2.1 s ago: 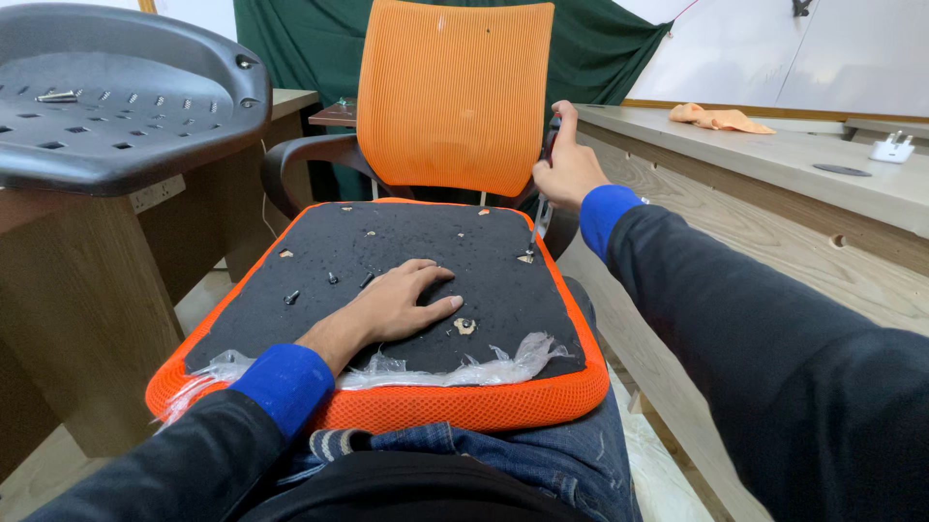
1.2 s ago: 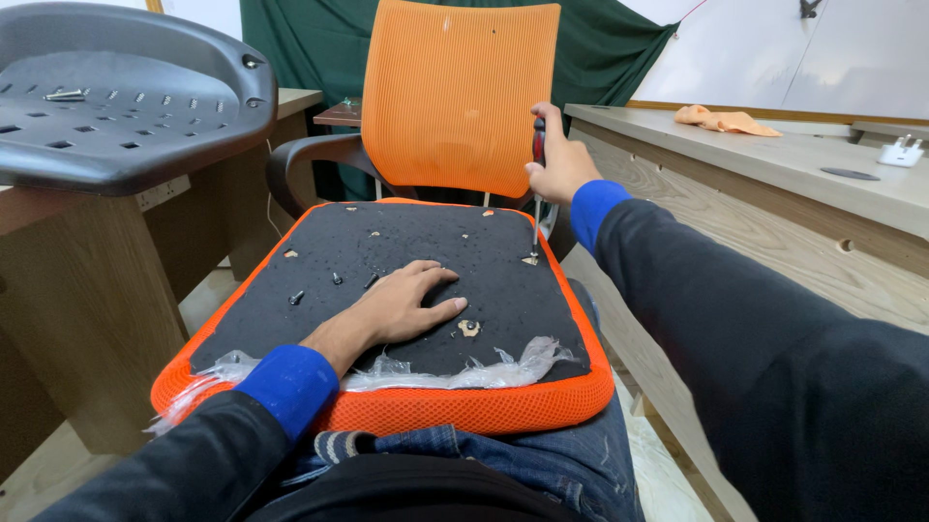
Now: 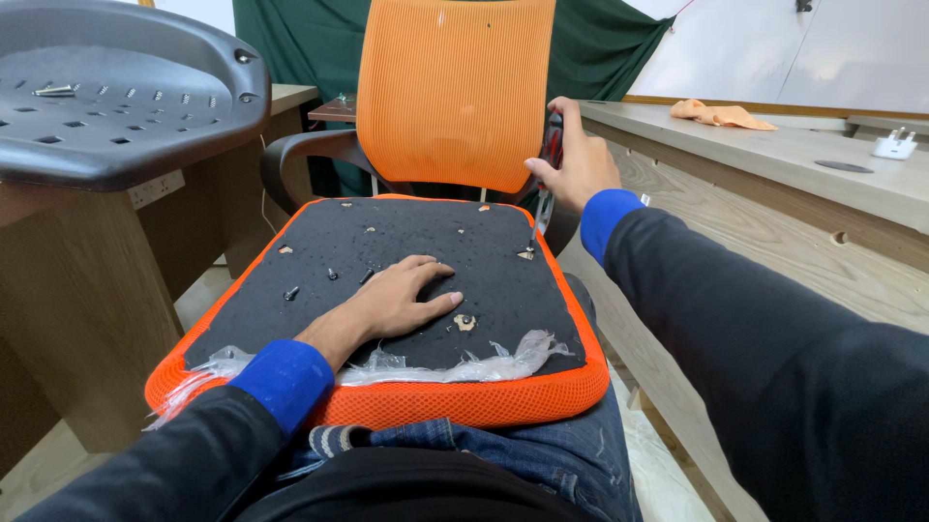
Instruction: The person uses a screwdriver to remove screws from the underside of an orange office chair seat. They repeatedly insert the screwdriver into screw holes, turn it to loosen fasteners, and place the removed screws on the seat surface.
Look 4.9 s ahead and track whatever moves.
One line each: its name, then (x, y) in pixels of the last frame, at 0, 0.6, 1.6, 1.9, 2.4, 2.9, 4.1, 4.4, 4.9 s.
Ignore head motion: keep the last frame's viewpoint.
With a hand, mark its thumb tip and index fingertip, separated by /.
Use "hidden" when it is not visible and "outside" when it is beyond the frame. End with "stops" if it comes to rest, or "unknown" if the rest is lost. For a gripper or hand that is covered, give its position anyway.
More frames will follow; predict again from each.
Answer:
right hand: (535, 162)/(556, 107) (544, 154)/(566, 97) (551, 126)/(545, 136) (557, 122)/(560, 142) (550, 102)/(538, 133) (561, 103)/(532, 131) (566, 104)/(534, 133) (565, 103)/(542, 126) (561, 96)/(538, 128)

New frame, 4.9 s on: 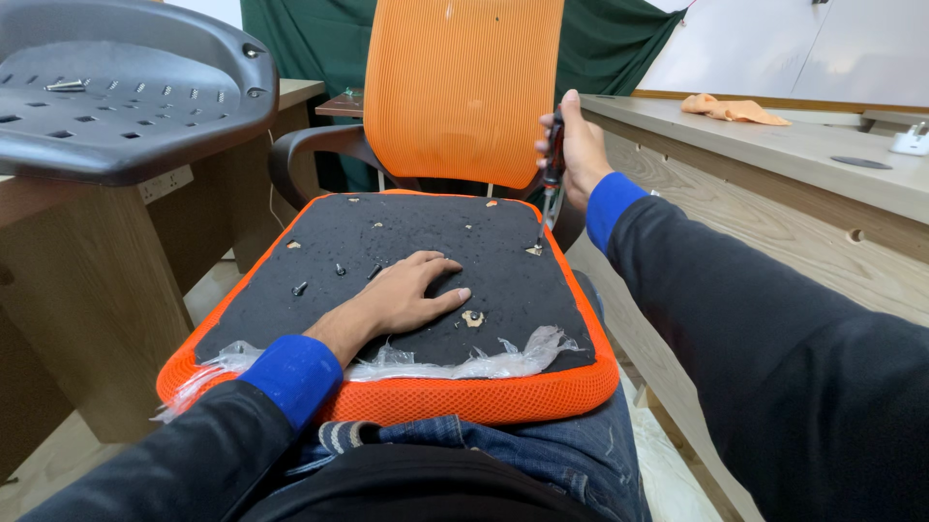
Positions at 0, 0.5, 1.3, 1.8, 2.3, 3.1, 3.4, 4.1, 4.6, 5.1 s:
right hand: (572, 91)/(548, 123) (561, 101)/(554, 121) (545, 95)/(536, 116) (557, 97)/(550, 119) (571, 94)/(537, 118) (572, 88)/(539, 118) (549, 99)/(554, 109) (535, 162)/(532, 108) (524, 166)/(541, 107) (532, 165)/(535, 102)

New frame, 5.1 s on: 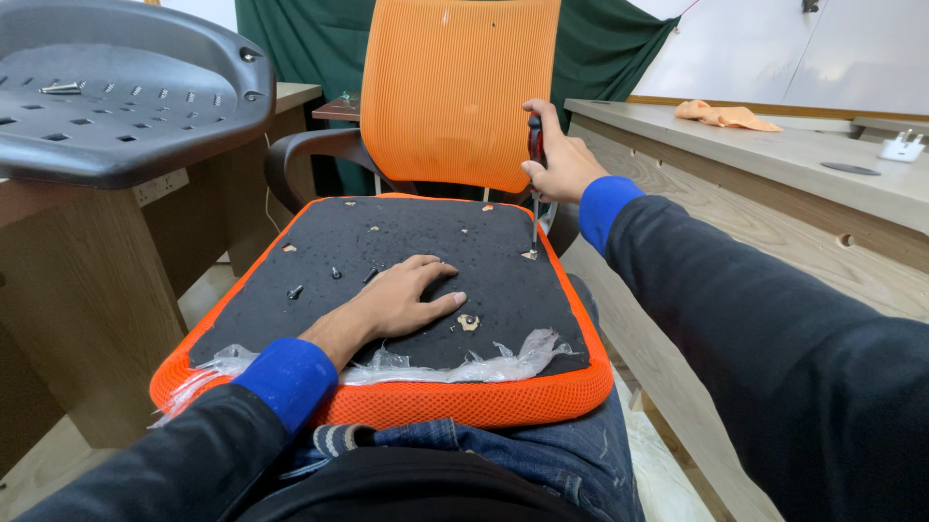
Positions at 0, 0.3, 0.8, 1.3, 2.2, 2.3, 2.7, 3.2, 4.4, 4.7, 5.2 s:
red and black screwdriver: (536, 170) (534, 170) (558, 171) (521, 172) (543, 168) (546, 169) (548, 169) (553, 168) (471, 259) (481, 259) (481, 259)
left hand: (459, 301)/(450, 273) (458, 301)/(450, 273) (460, 301)/(451, 272) (459, 299)/(451, 271) (458, 300)/(451, 272) (459, 300)/(450, 273) (459, 301)/(450, 272) (460, 300)/(451, 271) (456, 288)/(429, 249) (452, 292)/(433, 253) (451, 292)/(439, 260)
right hand: (527, 167)/(530, 105) (529, 174)/(532, 112) (553, 181)/(572, 106) (511, 184)/(512, 111) (530, 172)/(544, 109) (526, 168)/(547, 96) (531, 176)/(553, 101) (541, 152)/(558, 97) (503, 244)/(504, 229) (532, 250)/(528, 246) (528, 251)/(546, 240)

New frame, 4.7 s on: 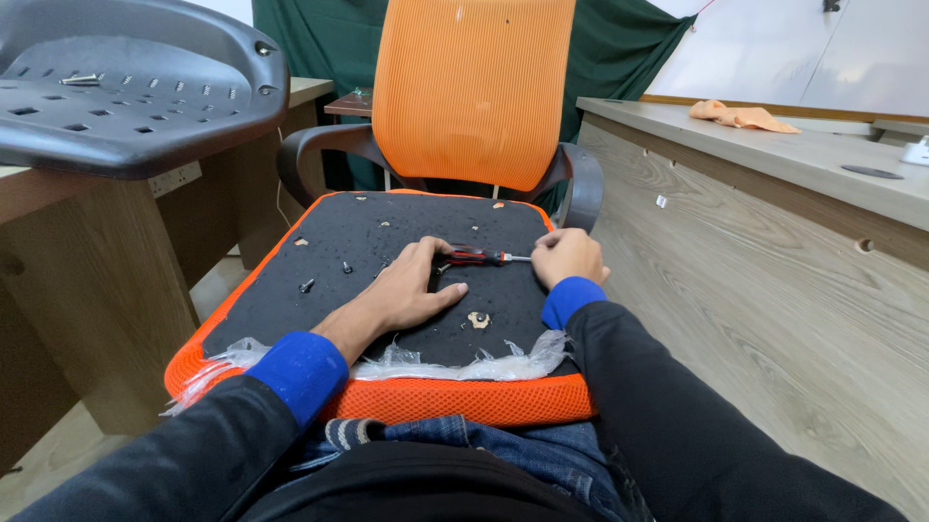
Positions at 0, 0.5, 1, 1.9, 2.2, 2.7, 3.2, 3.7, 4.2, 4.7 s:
red and black screwdriver: (491, 257) (491, 257) (488, 259) (567, 164) (563, 179) (564, 176) (553, 199) (549, 205) (574, 169) (573, 169)
right hand: (544, 250)/(540, 245) (540, 250)/(558, 240) (479, 268)/(489, 257) (575, 114)/(565, 119) (588, 115)/(562, 139) (585, 109)/(562, 139) (563, 132)/(555, 149) (537, 182)/(544, 149) (571, 141)/(587, 96) (568, 148)/(583, 103)

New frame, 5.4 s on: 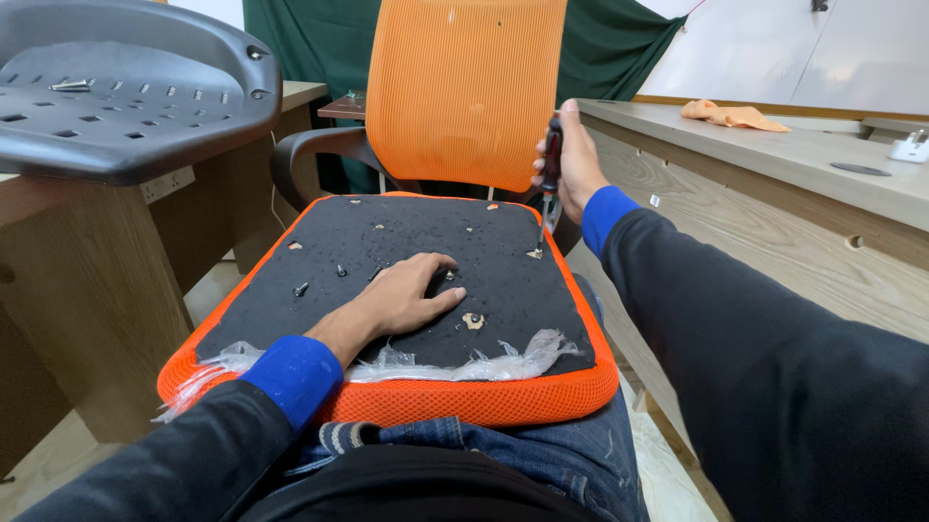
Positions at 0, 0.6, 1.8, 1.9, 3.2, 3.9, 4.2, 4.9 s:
red and black screwdriver: (550, 174) (550, 173) (541, 171) (553, 174) (548, 280) (548, 261) (617, 221) (597, 229)
right hand: (574, 103)/(552, 133) (570, 96)/(544, 133) (528, 161)/(543, 117) (541, 161)/(565, 117) (551, 244)/(533, 265) (546, 243)/(530, 268) (580, 213)/(581, 224) (584, 223)/(586, 229)

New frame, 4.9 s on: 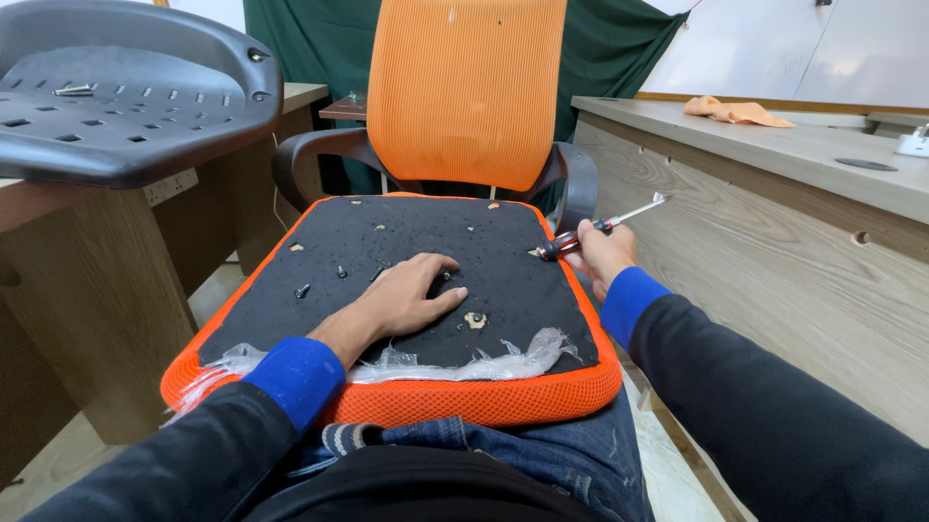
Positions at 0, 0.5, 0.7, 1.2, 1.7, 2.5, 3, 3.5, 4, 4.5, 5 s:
red and black screwdriver: (599, 228) (609, 219) (650, 216) (569, 202) (584, 153) (563, 168) (557, 168) (562, 168) (554, 170) (535, 172) (540, 171)
right hand: (586, 221)/(588, 227) (592, 214)/(604, 217) (616, 208)/(634, 217) (568, 208)/(569, 202) (586, 118)/(616, 99) (559, 143)/(575, 101) (551, 161)/(567, 111) (556, 155)/(576, 107) (541, 164)/(561, 107) (523, 169)/(532, 109) (528, 168)/(545, 110)

